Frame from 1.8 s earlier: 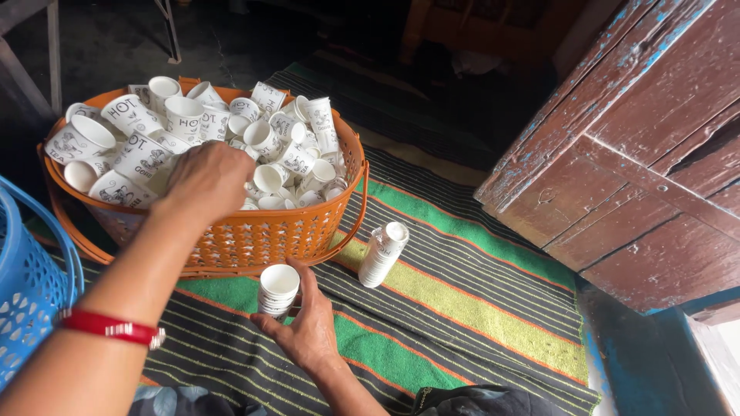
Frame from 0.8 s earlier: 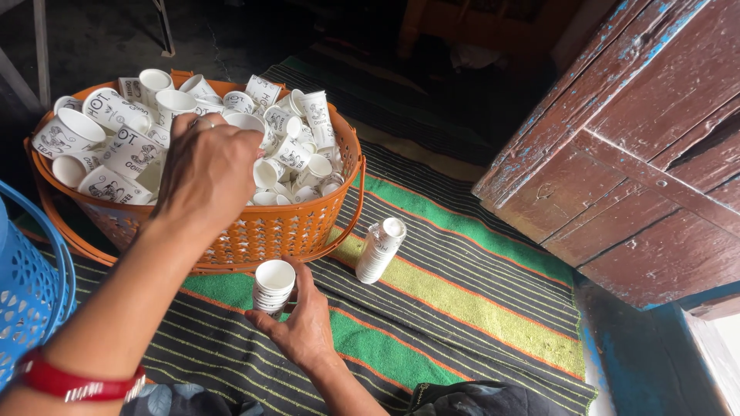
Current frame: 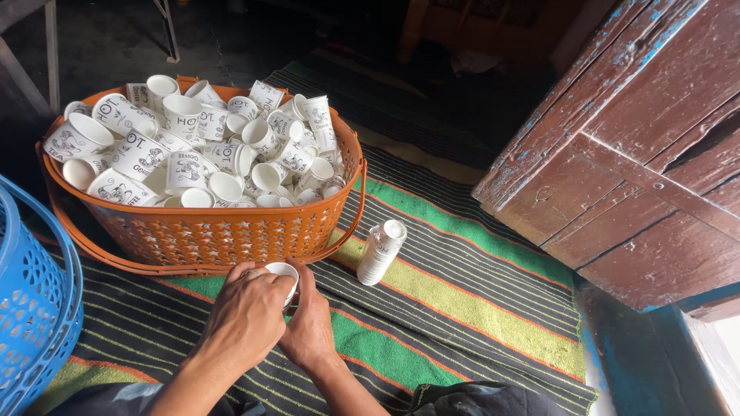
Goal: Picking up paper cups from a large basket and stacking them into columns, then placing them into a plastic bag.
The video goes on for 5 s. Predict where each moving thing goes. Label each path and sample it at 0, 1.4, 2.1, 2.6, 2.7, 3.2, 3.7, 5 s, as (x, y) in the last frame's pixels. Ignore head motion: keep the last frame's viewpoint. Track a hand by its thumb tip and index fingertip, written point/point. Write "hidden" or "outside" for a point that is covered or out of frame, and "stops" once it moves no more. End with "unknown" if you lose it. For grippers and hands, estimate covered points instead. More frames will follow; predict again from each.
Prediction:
white printed paper cup: (225, 188) (230, 163) (279, 281) (277, 277) (277, 277) (277, 277) (277, 277) hidden
white paper cup printed HOT: (183, 117) (183, 117) (183, 117) (183, 117) (183, 117) (184, 110) (224, 145) (276, 269)
left hand: (277, 295)/(285, 289) (226, 178)/(233, 177) (280, 297)/(288, 285) (233, 165)/(227, 147) (225, 167)/(226, 137) (226, 179)/(208, 138) (233, 178)/(237, 184) (310, 204)/(289, 203)
right hand: (257, 310)/(290, 257) (253, 319)/(291, 260) (257, 311)/(291, 260) (249, 321)/(285, 267) (249, 321)/(284, 270) stops

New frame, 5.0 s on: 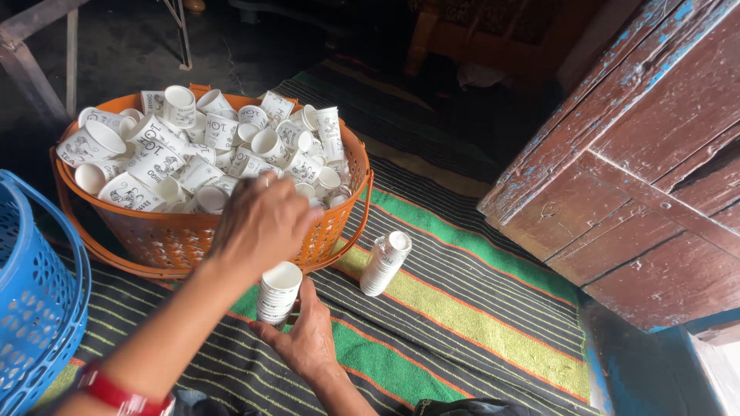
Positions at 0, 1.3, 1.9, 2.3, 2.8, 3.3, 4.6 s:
white printed paper cup: hidden hidden hidden (306, 151) (288, 270) (295, 281) (285, 287)
left hand: (316, 217)/(296, 215) (276, 194)/(275, 186) (276, 180)/(275, 181) (310, 155)/(299, 147) (290, 267)/(288, 265) (304, 271)/(296, 271) (283, 188)/(267, 181)
right hand: (252, 327)/(284, 286) (252, 327)/(284, 285) (253, 326)/(284, 285) (252, 328)/(284, 285) (257, 325)/(285, 287) (262, 315)/(289, 284) (253, 326)/(284, 286)

